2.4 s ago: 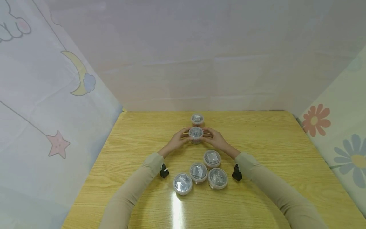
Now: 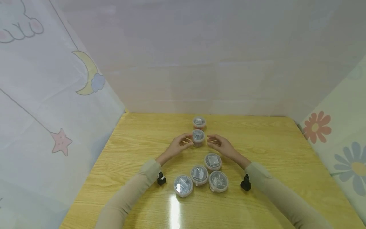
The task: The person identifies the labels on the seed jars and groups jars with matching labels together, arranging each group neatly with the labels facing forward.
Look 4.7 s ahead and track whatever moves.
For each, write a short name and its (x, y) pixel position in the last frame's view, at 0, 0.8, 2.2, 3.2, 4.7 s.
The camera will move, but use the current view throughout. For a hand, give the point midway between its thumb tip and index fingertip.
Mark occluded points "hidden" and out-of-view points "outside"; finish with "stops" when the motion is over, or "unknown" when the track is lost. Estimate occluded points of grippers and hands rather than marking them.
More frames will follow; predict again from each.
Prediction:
left hand: (196, 140) (202, 147) (208, 155) (209, 158) (211, 159)
right hand: (212, 141) (214, 143) (217, 148) (219, 153) (221, 161)

